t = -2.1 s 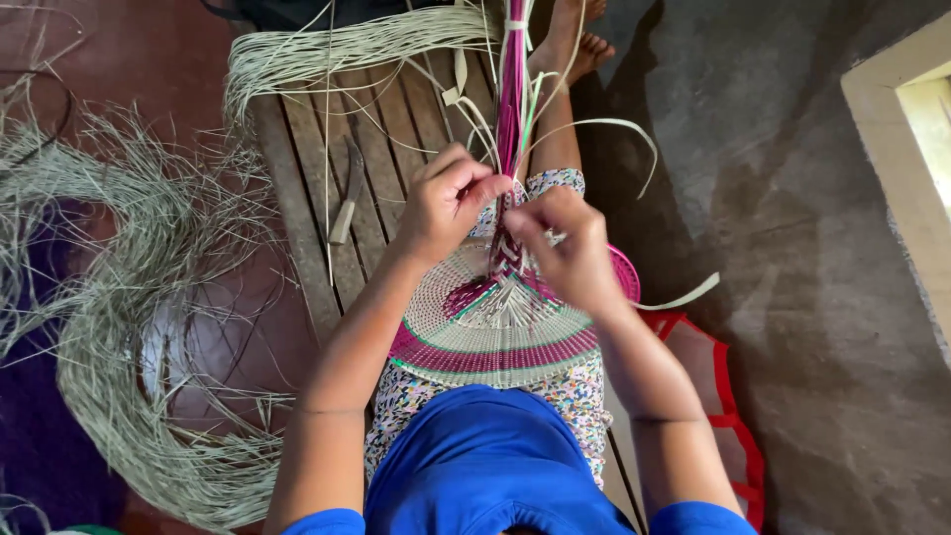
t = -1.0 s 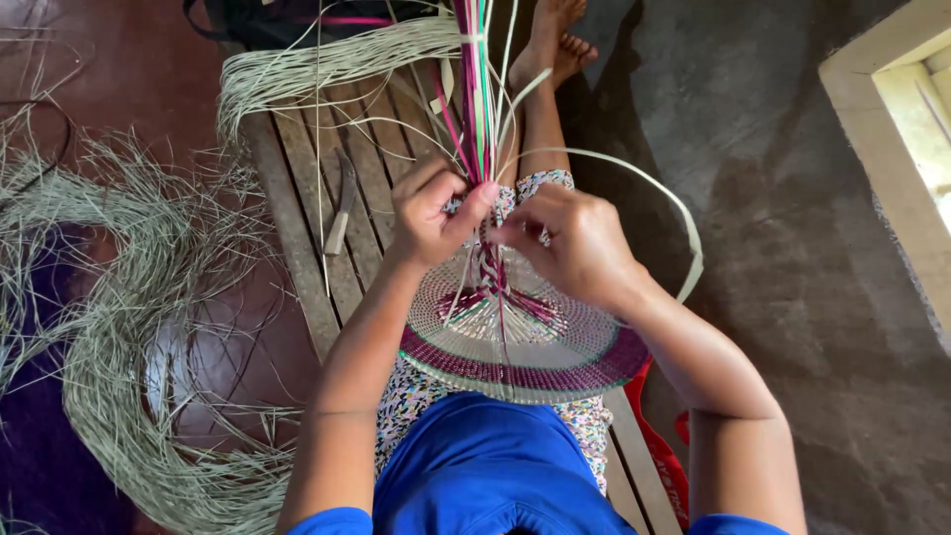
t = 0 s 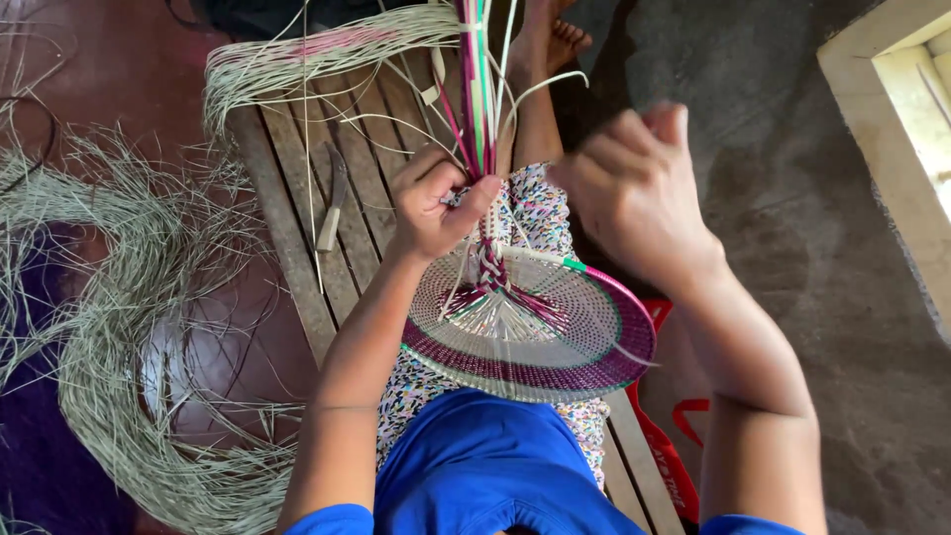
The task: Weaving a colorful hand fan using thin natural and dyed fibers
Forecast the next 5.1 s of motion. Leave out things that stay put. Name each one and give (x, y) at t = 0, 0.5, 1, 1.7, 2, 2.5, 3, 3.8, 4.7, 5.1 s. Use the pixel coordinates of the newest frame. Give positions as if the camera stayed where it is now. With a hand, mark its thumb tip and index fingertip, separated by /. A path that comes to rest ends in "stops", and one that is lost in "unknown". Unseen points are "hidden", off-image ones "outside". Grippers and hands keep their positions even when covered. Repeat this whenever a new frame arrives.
woven hand fan with loose fiber ends: (498, 291) (507, 298) (517, 297) (476, 281) (474, 263) (480, 261) (480, 265) (474, 260) (466, 259) (449, 263)
left hand: (492, 181)/(476, 193) (512, 188)/(482, 204) (519, 193)/(496, 206) (469, 158)/(448, 179) (467, 165)/(452, 182) (471, 162)/(441, 196) (472, 177)/(454, 184) (463, 167)/(441, 191) (433, 162)/(431, 156) (382, 174)/(387, 167)
right hand: (551, 181)/(561, 183) (526, 237)/(533, 232) (500, 251)/(521, 176) (448, 174)/(455, 180) (446, 201)/(480, 148) (477, 187)/(478, 185) (488, 190)/(493, 205) (477, 181)/(479, 170) (556, 56)/(529, 73) (574, 209)/(566, 213)

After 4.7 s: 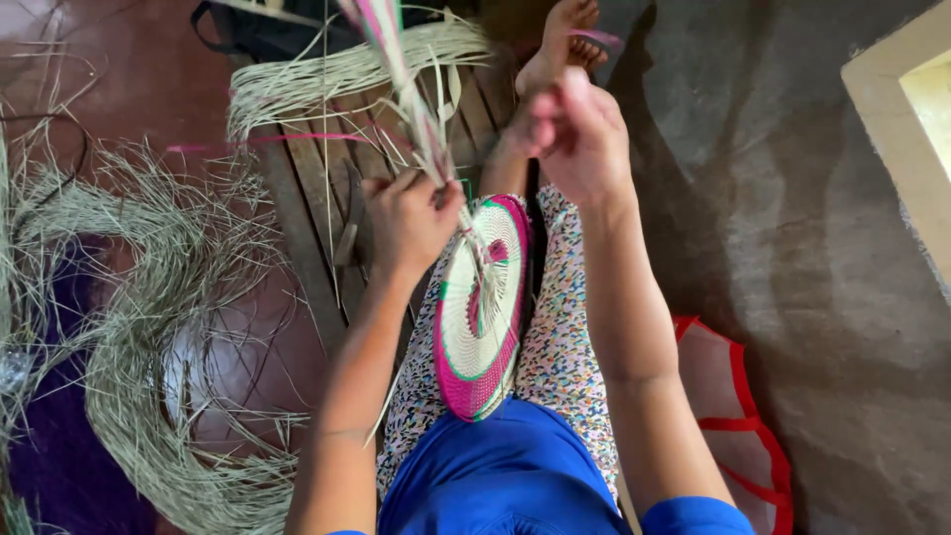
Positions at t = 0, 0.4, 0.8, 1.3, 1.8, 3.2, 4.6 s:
woven hand fan with loose fiber ends: (483, 282) (465, 285) (510, 306) (548, 303) (550, 289) (550, 312) (507, 308)
left hand: (452, 185)/(450, 180) (402, 200)/(407, 193) (490, 198)/(487, 196) (548, 174)/(536, 186) (562, 183)/(557, 188) (573, 209)/(540, 194) (502, 176)/(477, 189)
right hand: (578, 85)/(551, 103) (592, 232)/(583, 235) (631, 454)/(621, 416) (548, 422)/(567, 388) (649, 246)/(648, 233) (603, 161)/(603, 185) (526, 197)/(523, 184)

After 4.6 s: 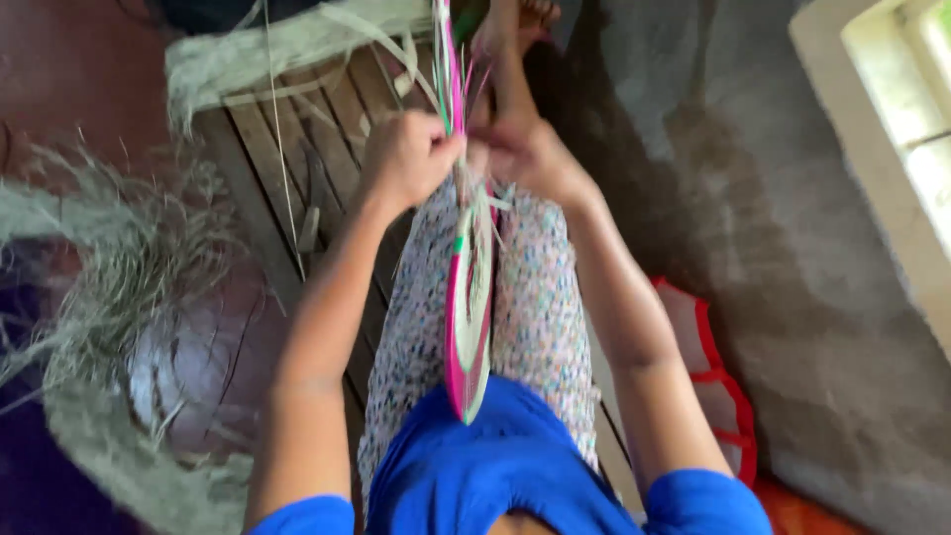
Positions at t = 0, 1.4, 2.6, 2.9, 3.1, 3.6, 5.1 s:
woven hand fan with loose fiber ends: (473, 275) (495, 262) (501, 273) (502, 269) (505, 274) (502, 279) (468, 269)
left hand: (456, 141)/(432, 158) (505, 152)/(492, 164) (507, 166)/(489, 176) (518, 152)/(491, 171) (507, 149)/(494, 165) (483, 163)/(476, 150) (470, 161)/(451, 172)
right hand: (480, 161)/(477, 149) (544, 265)/(530, 265) (520, 211)/(532, 209) (755, 19)/(734, 40) (522, 195)/(539, 108) (467, 212)/(480, 204) (454, 231)/(463, 227)

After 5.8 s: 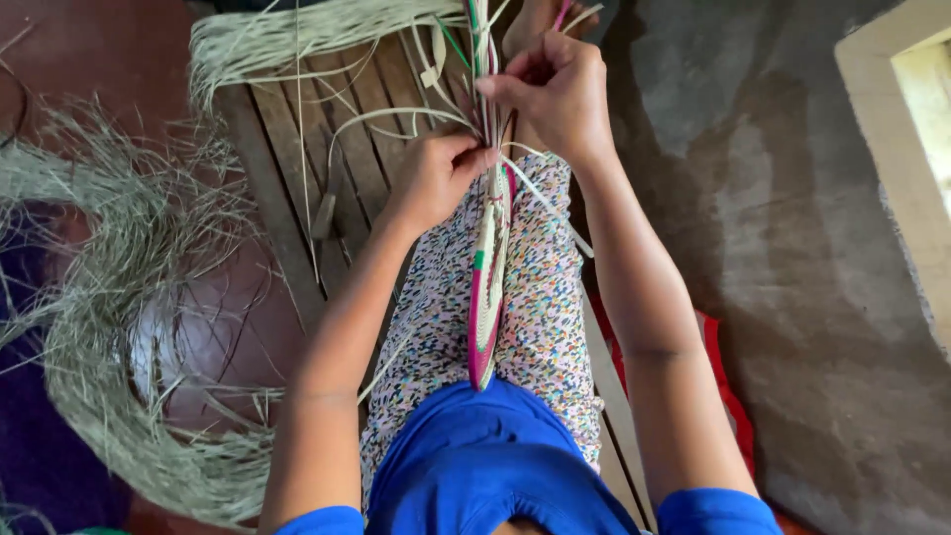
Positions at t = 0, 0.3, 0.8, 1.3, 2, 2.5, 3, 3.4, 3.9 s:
woven hand fan with loose fiber ends: (489, 260) (492, 256) (495, 257) (496, 254) (493, 257) (476, 251) (499, 268) (503, 275) (512, 270)
left hand: (491, 160)/(483, 158) (497, 155)/(490, 156) (502, 155)/(489, 160) (490, 153)/(484, 154) (493, 157)/(482, 161) (464, 128)/(440, 150) (513, 154)/(503, 162) (509, 148)/(493, 185) (533, 153)/(507, 171)
right hand: (487, 86)/(517, 84) (513, 72)/(519, 81) (493, 46)/(507, 48) (576, 73)/(590, 69) (564, 117)/(555, 105) (461, 188)/(474, 173) (529, 161)/(564, 117) (480, 249)/(483, 253) (528, 194)/(523, 191)

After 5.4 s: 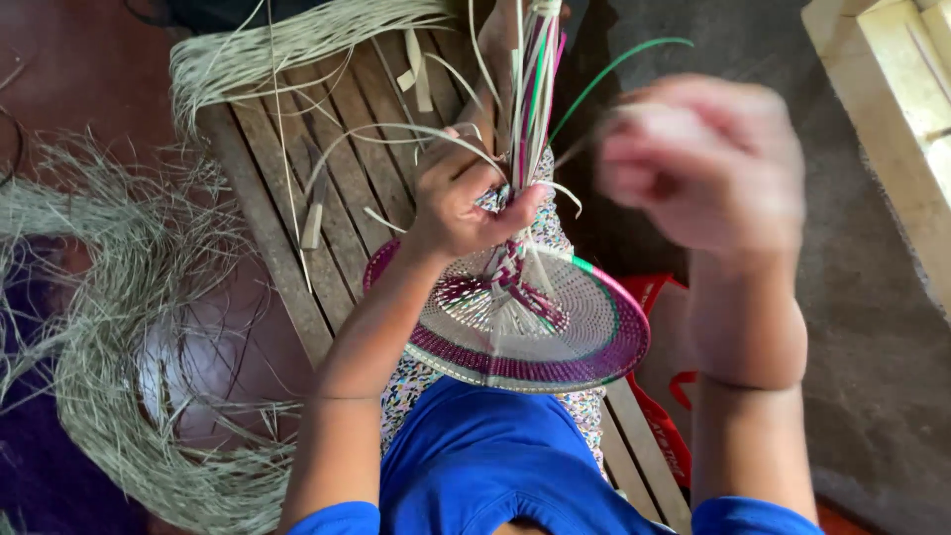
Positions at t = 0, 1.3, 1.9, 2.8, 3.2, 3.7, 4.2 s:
woven hand fan with loose fiber ends: (507, 290) (483, 261) (480, 269) (483, 261) (478, 266) (480, 268) (474, 254)
left hand: (542, 189)/(497, 193) (481, 162)/(464, 174) (470, 171)/(451, 184) (478, 172)/(433, 195) (469, 163)/(443, 187) (464, 166)/(446, 181) (442, 174)/(435, 174)
right hand: (635, 121)/(643, 141) (470, 185)/(506, 131) (485, 212)/(489, 183) (516, 250)/(518, 251) (486, 191)/(485, 193) (476, 193)/(478, 201) (485, 131)/(478, 106)

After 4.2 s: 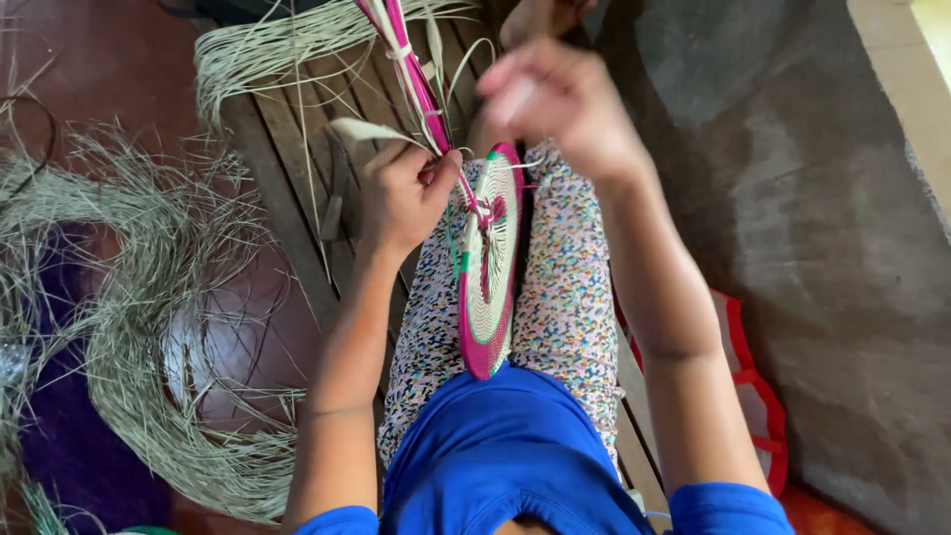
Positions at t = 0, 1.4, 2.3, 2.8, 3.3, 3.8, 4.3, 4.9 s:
woven hand fan with loose fiber ends: (486, 241) (533, 269) (545, 274) (556, 281) (547, 281) (532, 275) (494, 251) (498, 260)
left hand: (454, 158)/(447, 158) (538, 160)/(516, 175) (558, 165)/(528, 178) (583, 185)/(558, 171) (558, 171)/(506, 187) (513, 131)/(489, 159) (499, 128)/(488, 141) (504, 139)/(485, 148)
right hand: (499, 113)/(492, 86) (573, 89)/(579, 60) (553, 201)/(569, 198) (661, 128)/(652, 121) (496, 206)/(512, 142) (479, 162)/(486, 171) (486, 136)/(522, 94) (495, 179)/(514, 185)

